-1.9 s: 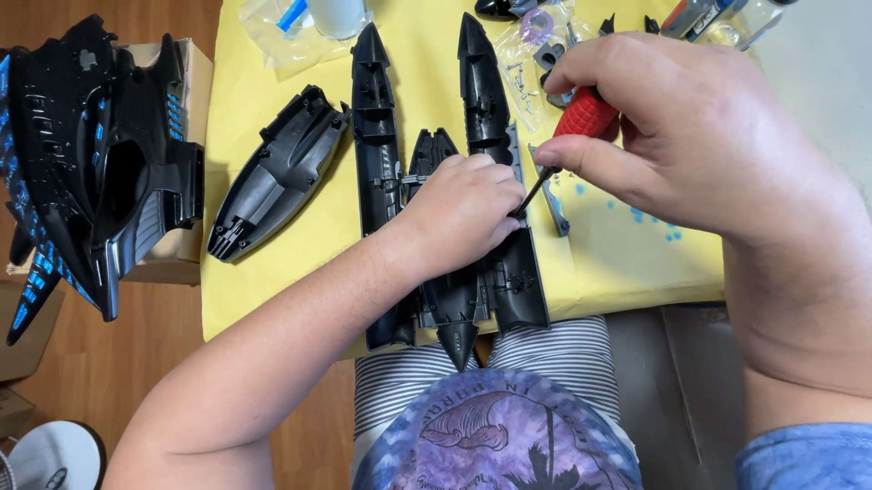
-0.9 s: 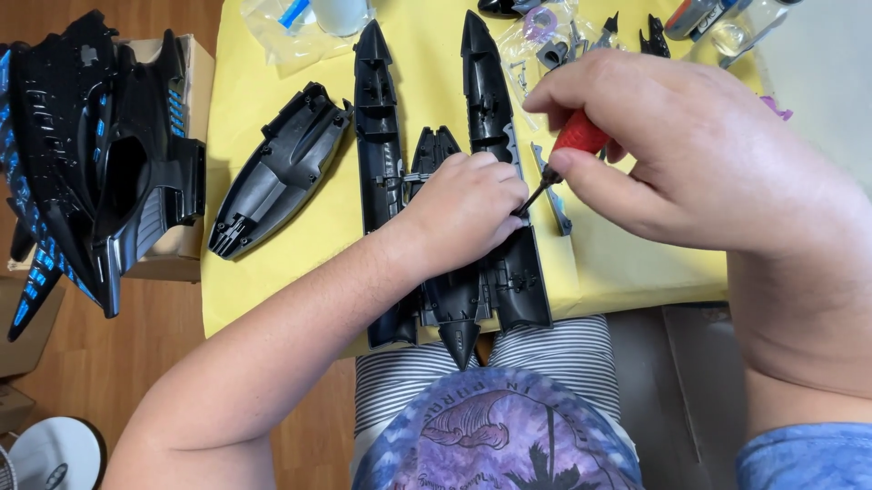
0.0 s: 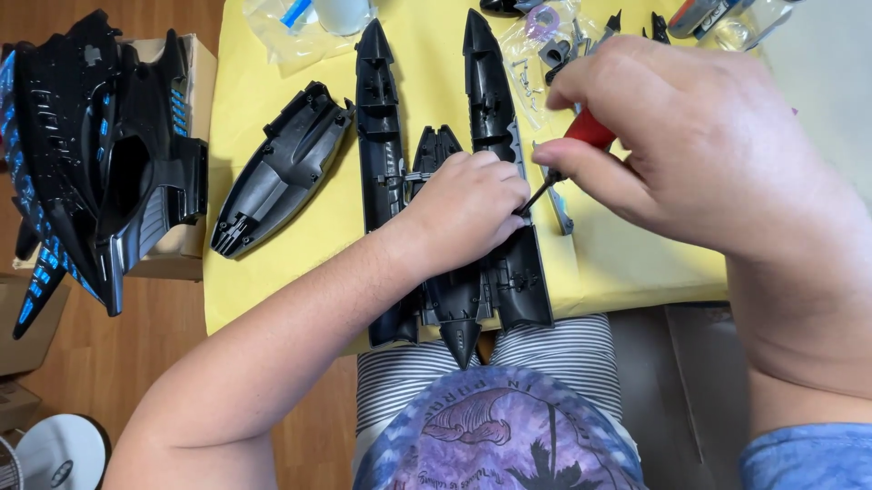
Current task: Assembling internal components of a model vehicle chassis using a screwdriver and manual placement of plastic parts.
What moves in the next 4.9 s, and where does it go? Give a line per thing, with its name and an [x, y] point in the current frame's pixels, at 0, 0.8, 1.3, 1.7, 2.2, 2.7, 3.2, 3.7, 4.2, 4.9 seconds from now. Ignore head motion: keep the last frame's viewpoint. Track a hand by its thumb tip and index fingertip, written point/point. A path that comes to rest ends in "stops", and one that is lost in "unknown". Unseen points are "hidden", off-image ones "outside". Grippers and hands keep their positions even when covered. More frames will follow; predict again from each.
red-handled screwdriver: [570, 154] [562, 157] [573, 147] [572, 148] [570, 150] [564, 174] [573, 176] [581, 174] [577, 156] [575, 155]
left hand: [521, 226]/[512, 210] [521, 225]/[516, 207] [493, 203]/[501, 192] [491, 182]/[538, 183] [506, 189]/[527, 192] [504, 212]/[526, 191] [521, 222]/[516, 211] [527, 220]/[518, 207] stops
right hand: [546, 141]/[567, 97] [561, 158]/[552, 109] [581, 145]/[570, 82] [580, 142]/[579, 83] [564, 136]/[572, 82] [557, 177]/[580, 130] [590, 177]/[573, 140] [576, 170]/[581, 115] [586, 161]/[615, 80] [568, 145]/[608, 90]

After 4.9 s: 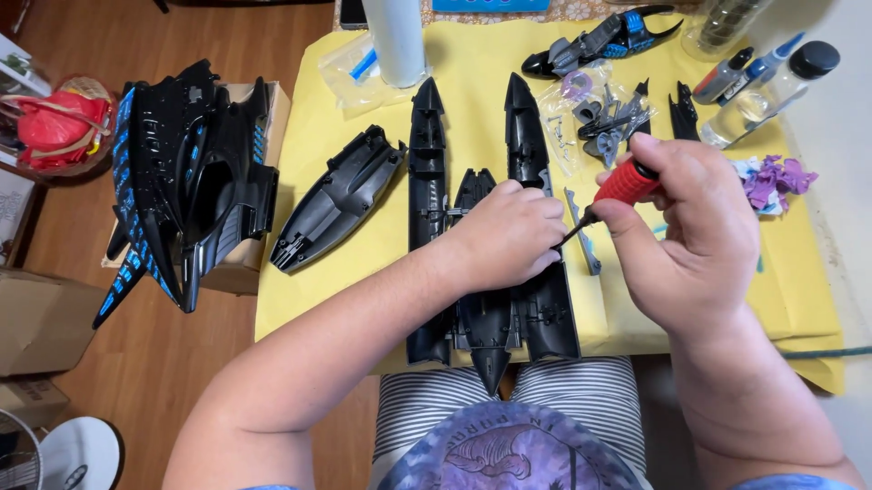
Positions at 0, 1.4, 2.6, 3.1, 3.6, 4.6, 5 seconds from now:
red-handled screwdriver: [608, 200] [725, 231] [722, 237] [722, 236] [729, 236] [731, 234] [723, 244]
left hand: [559, 258]/[545, 246] [555, 235]/[539, 244] [554, 250]/[547, 247] [579, 201]/[568, 214] [573, 127]/[572, 150] [566, 125]/[560, 148] [499, 86]/[497, 93]
right hand: [601, 192]/[638, 149] [773, 219]/[810, 198] [773, 227]/[815, 203] [773, 225]/[813, 202] [778, 225]/[811, 200] [777, 223]/[810, 197] [768, 221]/[792, 195]

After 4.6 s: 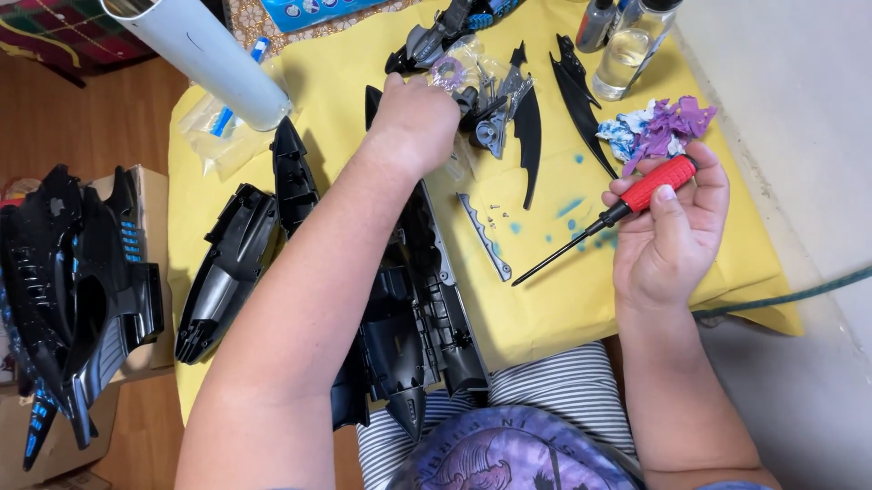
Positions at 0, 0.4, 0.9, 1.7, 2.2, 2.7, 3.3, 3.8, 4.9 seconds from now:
red-handled screwdriver: [619, 210] [617, 219] [586, 247] [571, 247] [565, 249] stops
tiny silver screw: hidden hidden hidden hidden [98, 206] [107, 204] [117, 202] hidden [114, 201]
left hand: [431, 128]/[435, 152] [276, 147]/[267, 162] [81, 218]/[67, 201] [79, 218]/[55, 206] [101, 211]/[96, 200] [70, 213]/[100, 213] [127, 208]/[107, 199] [81, 213]/[100, 215] [119, 204]/[108, 197]
right hand: [659, 188]/[689, 149] [653, 186]/[673, 150] [575, 201]/[568, 175] [557, 201]/[559, 178] [551, 205]/[552, 182] [549, 205]/[551, 179] [552, 205]/[554, 182] [551, 205]/[554, 181] [545, 207]/[550, 183]

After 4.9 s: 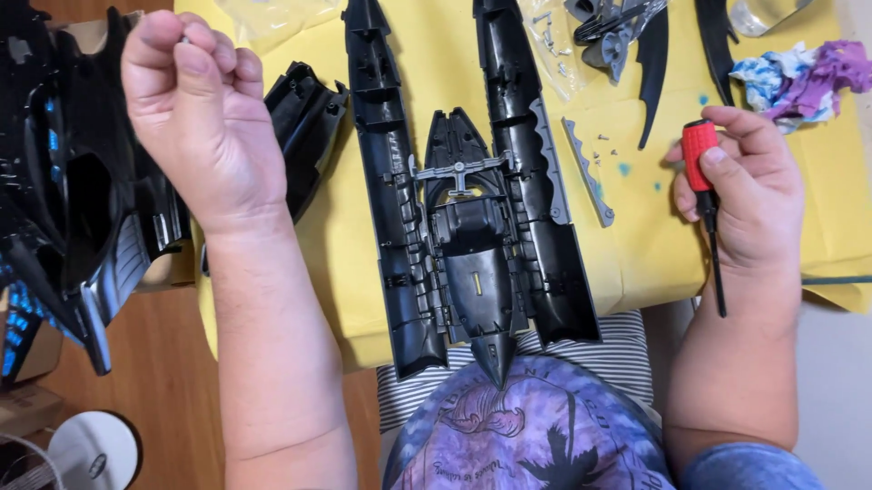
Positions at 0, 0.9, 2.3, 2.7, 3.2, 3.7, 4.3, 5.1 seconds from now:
red-handled screwdriver: [707, 203] [701, 219] [695, 215] [689, 223] [672, 232] [664, 233] [678, 230] [695, 239]
tiny silver screw: [185, 39] [202, 44] hidden hidden hidden hidden hidden hidden
left hand: [196, 45]/[175, 32] [205, 52]/[194, 43] [354, 86]/[356, 68] [396, 151]/[407, 141] [313, 293]/[328, 287] [331, 278]/[336, 275] [346, 273]/[336, 282] [341, 268]/[345, 275]
right hand: [705, 148]/[709, 120] [701, 151]/[709, 124] [707, 155]/[669, 150] [709, 141]/[675, 150] [703, 146]/[699, 111] [703, 146]/[700, 115] [693, 151]/[700, 121] [693, 153]/[700, 125]

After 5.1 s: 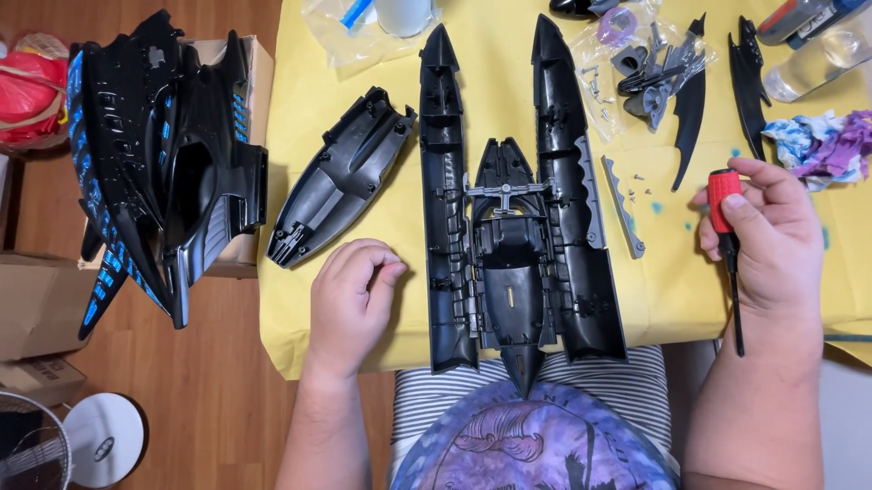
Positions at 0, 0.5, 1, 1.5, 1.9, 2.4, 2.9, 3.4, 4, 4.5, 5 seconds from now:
red-handled screwdriver: [729, 248] [712, 248] [705, 246] [744, 257] outside stops
black oval hull cover: [342, 177] [342, 177] [343, 170] [341, 167] [340, 169] [518, 171] [602, 107] [535, 188] [513, 223] [503, 231] [476, 198]
left hand: [398, 261]/[399, 269] [384, 252]/[396, 249] [311, 270]/[301, 250] [326, 248]/[328, 247] [325, 298]/[331, 292] [607, 397]/[551, 351] [582, 346]/[547, 214] [575, 369]/[542, 239] [555, 143]/[505, 123] [509, 136]/[508, 146] [467, 91]/[473, 87]
right hand: [726, 194]/[734, 170] [686, 214]/[701, 167] [670, 206]/[678, 176] [675, 202]/[688, 179] [717, 198]/[744, 175] [614, 217]/[596, 199] [645, 217]/[619, 176] [584, 238]/[553, 206] [557, 300]/[532, 268] [559, 298]/[559, 219] [637, 244]/[644, 200]

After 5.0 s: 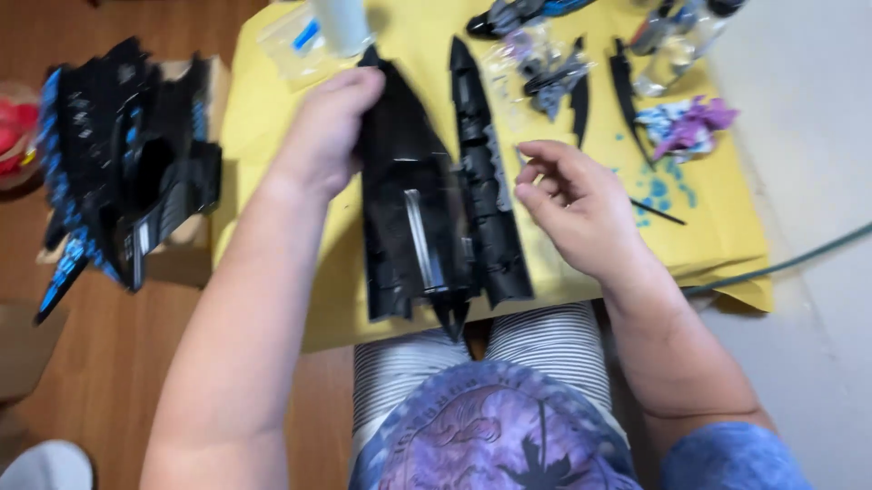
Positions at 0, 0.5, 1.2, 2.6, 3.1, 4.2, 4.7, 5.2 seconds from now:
black oval hull cover: [413, 184] [272, 177] [322, 114] [338, 100] [334, 97] [330, 83] [321, 79] [330, 80]
gray round nozzle part: [548, 102] [548, 102] [547, 96] [420, 98] [427, 91] [429, 82] [575, 85] hidden
left hand: [381, 77]/[387, 76] [227, 87]/[251, 82] [257, 42]/[270, 27] [255, 65]/[264, 43] [255, 62]/[264, 41] [221, 61]/[213, 47] [230, 61]/[231, 41] [236, 66]/[237, 44]
right hand: [522, 187]/[522, 152] [574, 115]/[571, 95] [537, 119]/[545, 92] [424, 105]/[417, 87] [439, 101]/[433, 77] [437, 80]/[425, 75] [574, 84]/[578, 81] [527, 71]/[532, 63]

